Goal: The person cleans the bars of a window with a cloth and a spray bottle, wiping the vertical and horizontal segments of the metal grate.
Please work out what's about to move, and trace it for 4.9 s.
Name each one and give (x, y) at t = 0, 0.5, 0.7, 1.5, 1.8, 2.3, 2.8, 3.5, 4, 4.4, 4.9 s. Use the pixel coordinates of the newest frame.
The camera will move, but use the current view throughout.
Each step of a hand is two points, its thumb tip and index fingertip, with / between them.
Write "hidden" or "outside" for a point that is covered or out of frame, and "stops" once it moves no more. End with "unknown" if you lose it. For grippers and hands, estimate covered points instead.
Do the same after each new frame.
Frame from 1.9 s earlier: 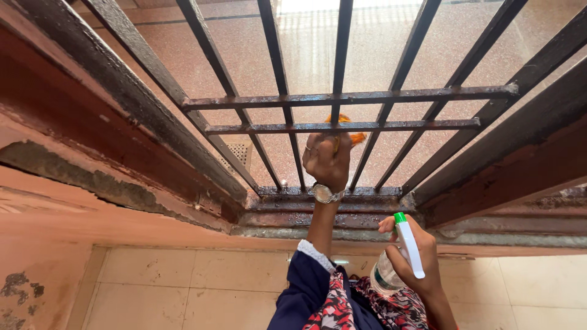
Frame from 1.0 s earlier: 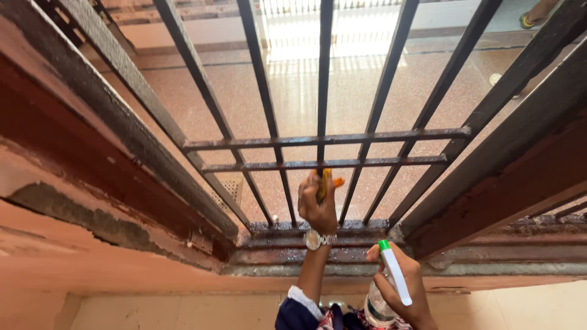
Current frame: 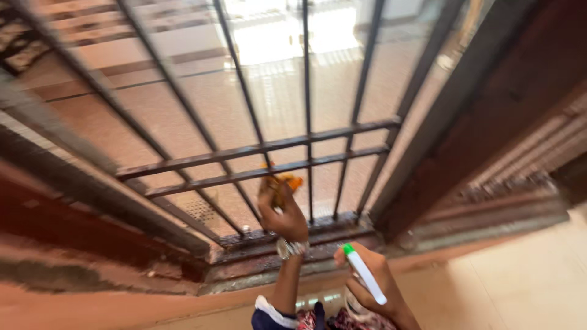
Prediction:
orange cleaning cloth: (283, 184) (285, 185) (283, 197) (274, 180) (275, 182) (281, 200) (284, 212) (288, 227) (295, 233) (298, 216) (298, 224)
spray bottle with green nozzle: (362, 288) (359, 282) (356, 284) (349, 291) (351, 292) (346, 288) (346, 289) (345, 289) (347, 287) (353, 286) (352, 287)
left hand: (284, 187)/(274, 188) (283, 184)/(274, 192) (286, 195)/(280, 203) (278, 182)/(267, 185) (276, 177)/(264, 186) (286, 199)/(276, 205) (287, 215)/(281, 217) (291, 231)/(286, 226) (299, 238)/(294, 229) (303, 227)/(300, 217) (302, 236)/(298, 224)
right hand: (352, 279)/(342, 261) (353, 276)/(342, 262) (352, 276)/(339, 261) (343, 281)/(332, 270) (344, 280)/(332, 268) (337, 277)/(328, 268) (337, 279)/(328, 268) (338, 279)/(330, 269) (339, 275)/(330, 264) (346, 274)/(338, 262) (343, 274)/(335, 263)

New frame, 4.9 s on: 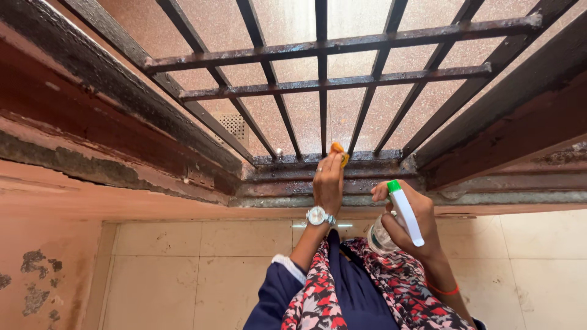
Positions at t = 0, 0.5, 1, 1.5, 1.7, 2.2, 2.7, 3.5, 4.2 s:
orange cleaning cloth: (339, 153) (336, 158) (313, 150) (292, 159) (295, 161) (342, 163) (343, 158) (354, 153) (324, 137)
spray bottle with green nozzle: (394, 225) (391, 227) (384, 228) (379, 225) (380, 224) (382, 228) (396, 228) (394, 233) (392, 209)
left hand: (341, 166)/(339, 153) (337, 170)/(336, 160) (316, 160)/(313, 148) (293, 164)/(287, 154) (296, 171)/(291, 158) (338, 176)/(338, 165) (344, 164)/(343, 151) (343, 151)/(348, 134) (318, 147)/(307, 126)
right hand: (386, 211)/(380, 198) (385, 215)/(378, 201) (377, 214)/(371, 200) (371, 213)/(367, 200) (372, 211)/(368, 199) (376, 214)/(370, 201) (390, 214)/(387, 200) (388, 218)/(383, 203) (386, 193)/(382, 178)

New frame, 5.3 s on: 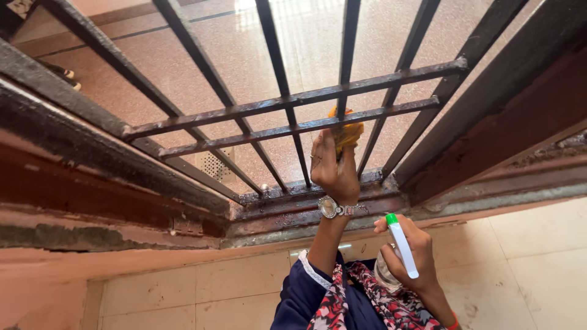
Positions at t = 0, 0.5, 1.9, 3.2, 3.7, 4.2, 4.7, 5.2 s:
orange cleaning cloth: (345, 132) (341, 142) (344, 162) (337, 188) (353, 215) (344, 179) (344, 183) (345, 190)
left hand: (345, 140)/(327, 126) (334, 139)/(331, 122) (347, 169)/(331, 155) (329, 195)/(328, 184) (343, 219)/(349, 204) (343, 198)/(349, 181) (341, 201)/(346, 187) (352, 197)/(345, 194)
right hand: (387, 244)/(382, 226) (387, 248)/(381, 229) (385, 251)/(378, 235) (381, 251)/(373, 236) (389, 251)/(383, 236) (391, 250)/(386, 236) (388, 251)/(384, 237) (394, 253)/(389, 237)

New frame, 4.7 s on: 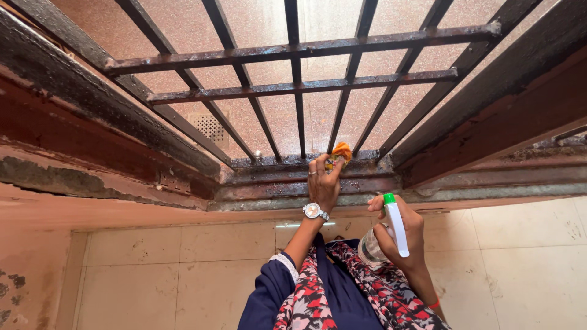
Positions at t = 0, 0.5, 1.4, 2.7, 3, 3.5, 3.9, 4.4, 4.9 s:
orange cleaning cloth: (339, 154) (340, 161) (316, 153) (302, 160) (294, 157) (266, 158) (264, 153) (266, 150) (238, 165)
spray bottle with green nozzle: (385, 237) (389, 238) (382, 237) (364, 234) (363, 237) (361, 233) (350, 233) stops
left hand: (334, 172)/(342, 158) (346, 170)/(339, 165) (327, 166)/(319, 153) (311, 167)/(302, 163) (302, 167)/(294, 156) (273, 167)/(264, 160) (272, 159)/(264, 151) (270, 154)/(266, 146) (245, 167)/(234, 158)
right hand: (379, 222)/(376, 208) (385, 224)/(381, 208) (377, 223)/(374, 209) (358, 221)/(354, 207) (357, 222)/(353, 210) (354, 220)/(350, 208) (344, 220)/(339, 208) (345, 224)/(339, 212) (341, 221)/(336, 209)

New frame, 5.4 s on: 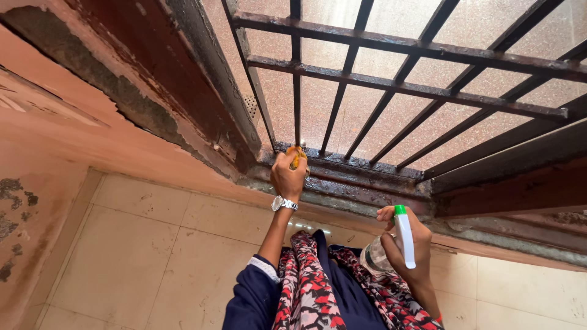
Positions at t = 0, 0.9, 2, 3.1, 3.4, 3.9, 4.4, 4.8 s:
orange cleaning cloth: (297, 157) (320, 158) (344, 163) (375, 178) (389, 176) (417, 179) (393, 186) (357, 189)
spray bottle with green nozzle: (390, 248) (393, 246) (409, 257) (423, 259) (425, 259) (435, 270) (432, 263) (409, 246)
left hand: (300, 157)/(297, 152) (324, 159)/(323, 153) (350, 164)/(347, 163) (381, 182)/(378, 171) (392, 185)/(387, 166) (420, 193)/(415, 175) (394, 194)/(394, 188) (360, 189)/(358, 180)
right hand: (386, 232)/(385, 220) (388, 231)/(387, 218) (405, 240)/(405, 227) (421, 244)/(423, 231) (424, 244)/(427, 231) (434, 254)/(439, 238) (432, 247)/(435, 235) (408, 225)/(408, 221)

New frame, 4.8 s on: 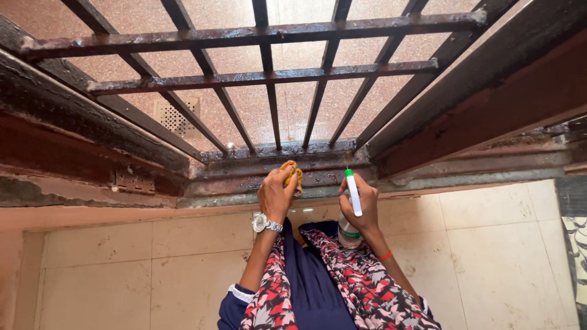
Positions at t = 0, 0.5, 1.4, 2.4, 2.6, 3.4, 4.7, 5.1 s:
orange cleaning cloth: (293, 174) (310, 172) (319, 156) (345, 138) (346, 151) (314, 150) (328, 149) (342, 153)
spray bottle with green nozzle: (352, 213) (349, 206) (369, 228) (371, 221) (374, 219) (369, 225) (377, 226) (380, 229)
left hand: (295, 174)/(291, 165) (313, 175)/(310, 163) (323, 168)/(324, 164) (344, 146)/(343, 141) (347, 163)/(350, 153) (318, 160)/(313, 148) (336, 157)/(330, 147) (346, 161)/(343, 151)
right hand: (346, 193)/(344, 189) (343, 187)/(343, 183) (369, 212)/(368, 201) (369, 208)/(371, 196) (373, 204)/(374, 190) (368, 209)/(368, 197) (376, 211)/(377, 197) (379, 214)/(381, 201)

